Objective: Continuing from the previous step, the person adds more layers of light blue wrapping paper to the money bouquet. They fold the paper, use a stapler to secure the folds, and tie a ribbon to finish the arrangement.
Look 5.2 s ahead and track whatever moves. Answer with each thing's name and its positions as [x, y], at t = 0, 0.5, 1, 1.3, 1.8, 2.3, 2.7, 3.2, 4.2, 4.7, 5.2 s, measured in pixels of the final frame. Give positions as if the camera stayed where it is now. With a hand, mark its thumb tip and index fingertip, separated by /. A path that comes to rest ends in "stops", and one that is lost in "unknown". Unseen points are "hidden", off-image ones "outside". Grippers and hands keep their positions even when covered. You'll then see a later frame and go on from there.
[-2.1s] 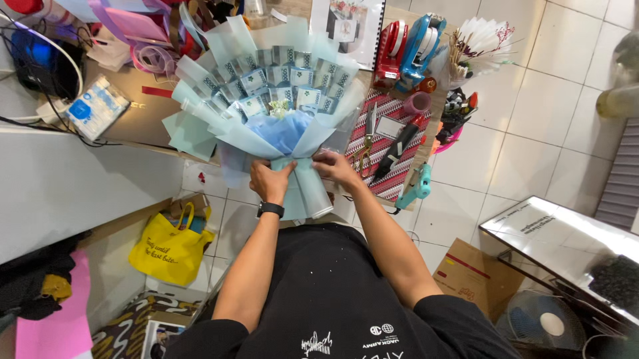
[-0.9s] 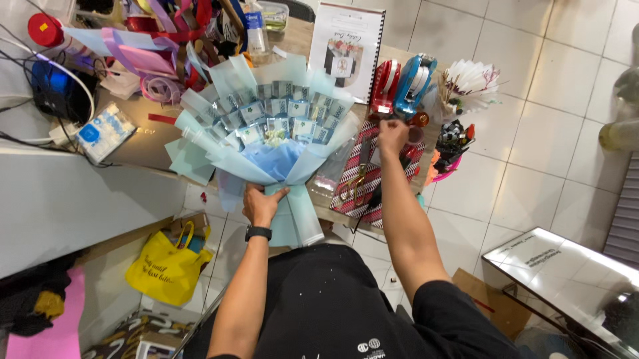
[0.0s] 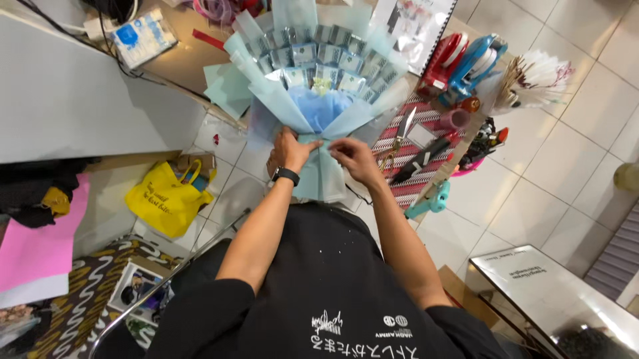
light blue money bouquet: [319, 92] [315, 94] [314, 93] [316, 93] [316, 91] [315, 91] [317, 89] [318, 100] [324, 125] [263, 126] [271, 141]
left hand: [321, 144]/[296, 137] [319, 144]/[294, 136] [320, 144]/[293, 137] [318, 148]/[292, 139] [316, 141]/[307, 142] [307, 136]/[303, 140] [308, 136]/[291, 136] [313, 149]/[297, 148] [280, 195]/[249, 158] [259, 192]/[213, 172] [241, 203]/[218, 185]
right hand: [330, 153]/[328, 145] [324, 143]/[325, 135] [326, 143]/[329, 138] [325, 144]/[336, 136] [324, 143]/[337, 140] [324, 143]/[339, 141] [322, 142]/[342, 151] [325, 154]/[328, 146] [295, 205]/[308, 187] [359, 220]/[366, 207] [384, 236]/[388, 230]

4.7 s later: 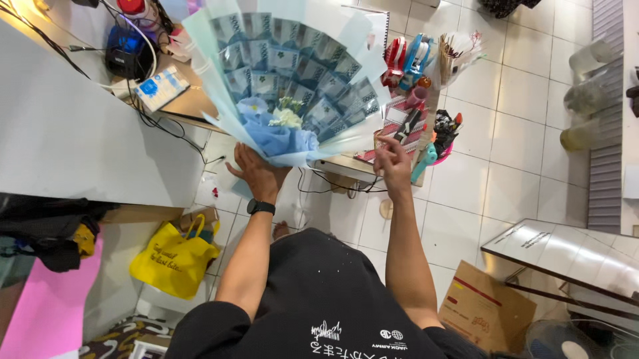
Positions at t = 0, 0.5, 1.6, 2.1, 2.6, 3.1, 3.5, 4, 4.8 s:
light blue money bouquet: [285, 90] [290, 119] [289, 81] [307, 83] [335, 79] [331, 89] [322, 93] [328, 84] [331, 85]
left hand: [289, 152]/[248, 140] [269, 182]/[249, 166] [278, 145]/[253, 122] [316, 145]/[284, 136] [335, 115]/[301, 129] [263, 110]/[258, 116] [304, 138]/[305, 139] [318, 129]/[310, 127] [220, 108]/[215, 110]
right hand: [376, 149]/[379, 138] [400, 152]/[401, 149] [360, 133]/[362, 136] [381, 101]/[381, 103] [407, 110]/[406, 109] [364, 135]/[356, 137] [334, 151]/[336, 147] [342, 147]/[345, 141] [372, 133]/[371, 138]

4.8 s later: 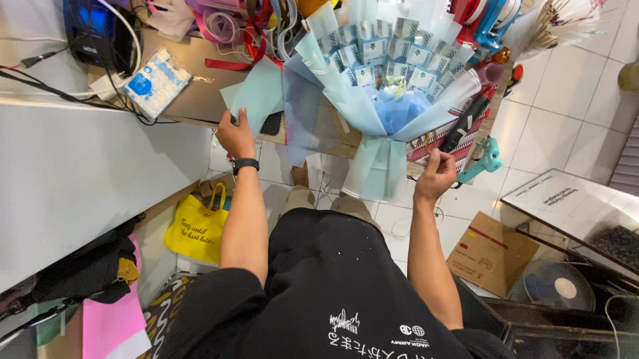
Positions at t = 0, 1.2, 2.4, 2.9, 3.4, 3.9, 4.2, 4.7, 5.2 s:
small light blue paper sheet: [257, 96] [362, 143] [341, 144] [340, 148] [351, 156] [357, 155] [351, 166] [364, 156] [369, 158]
left hand: [242, 109]/[235, 111] [352, 138]/[360, 132] [339, 122]/[338, 140] [343, 125]/[340, 121] [358, 132]/[352, 127] [372, 134]/[367, 127] [370, 148]/[366, 144] [373, 138]/[363, 134] [378, 147]/[378, 136]
right hand: [436, 149]/[433, 154] [365, 131]/[359, 137] [344, 133]/[348, 119] [351, 136]/[345, 140] [350, 170]/[357, 166] [385, 158]/[389, 153] [373, 148]/[377, 146] [380, 144]/[387, 140] [383, 146]/[387, 139]

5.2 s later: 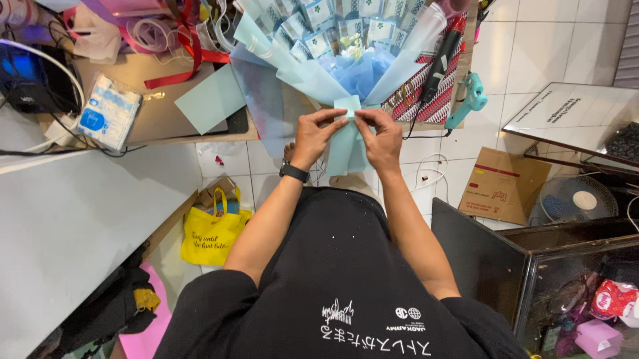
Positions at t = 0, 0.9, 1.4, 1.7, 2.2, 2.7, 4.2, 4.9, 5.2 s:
light blue money bouquet: [349, 56] [349, 56] [347, 56] [349, 55] [351, 48] [354, 52] [359, 44] [361, 33] [361, 45]
left hand: [349, 121]/[346, 109] [343, 119]/[338, 117] [338, 110]/[332, 107] [336, 105]/[328, 105] [338, 102]/[334, 103] [348, 105]/[339, 105] [345, 102]/[335, 104] [346, 99]/[340, 104] [341, 106]/[335, 111]
right hand: [354, 119]/[355, 111] [347, 120]/[348, 117] [346, 112]/[348, 112] [353, 108]/[354, 109] [353, 105]/[356, 106] [350, 105]/[356, 105] outside outside outside

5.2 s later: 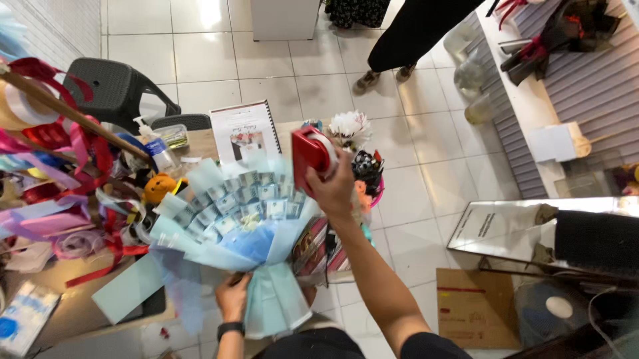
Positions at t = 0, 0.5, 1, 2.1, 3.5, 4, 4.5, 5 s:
red tape dispenser: [313, 158] [330, 262] [318, 245] stops
right hand: [305, 169]/[327, 148] [327, 263]/[344, 253] [313, 251]/[330, 240] [331, 281]/[333, 282] [258, 270]/[279, 253] [273, 265]/[294, 262] [318, 265]/[320, 261] [323, 283]/[326, 282]

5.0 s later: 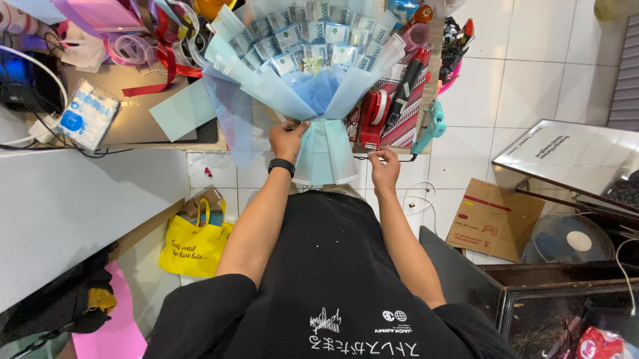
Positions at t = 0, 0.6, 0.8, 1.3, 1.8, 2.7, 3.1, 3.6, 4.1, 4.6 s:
light blue money bouquet: [312, 74] [305, 75] [297, 76] [291, 77] [290, 74] [291, 74] [289, 74] [292, 74] [299, 71] [311, 76]
small light blue paper sheet: [312, 152] [312, 151] [309, 153] [298, 153] [297, 152] [297, 150] [295, 151] [297, 152] [304, 155] [304, 153]
left hand: [309, 121]/[297, 122] [307, 122]/[299, 123] [305, 121]/[299, 121] [293, 127]/[291, 121] [290, 121]/[291, 122] [291, 122]/[292, 122] [292, 121]/[292, 123] [298, 122]/[299, 123] [300, 125]/[297, 130] [284, 128]/[280, 127]
right hand: [370, 153]/[372, 153] [331, 123]/[327, 111] [299, 123]/[293, 103] [295, 126]/[292, 115] [293, 125]/[293, 114] [292, 130]/[293, 120] [290, 130]/[291, 120] [289, 128]/[292, 126] [290, 133]/[298, 130] [326, 123]/[332, 122]

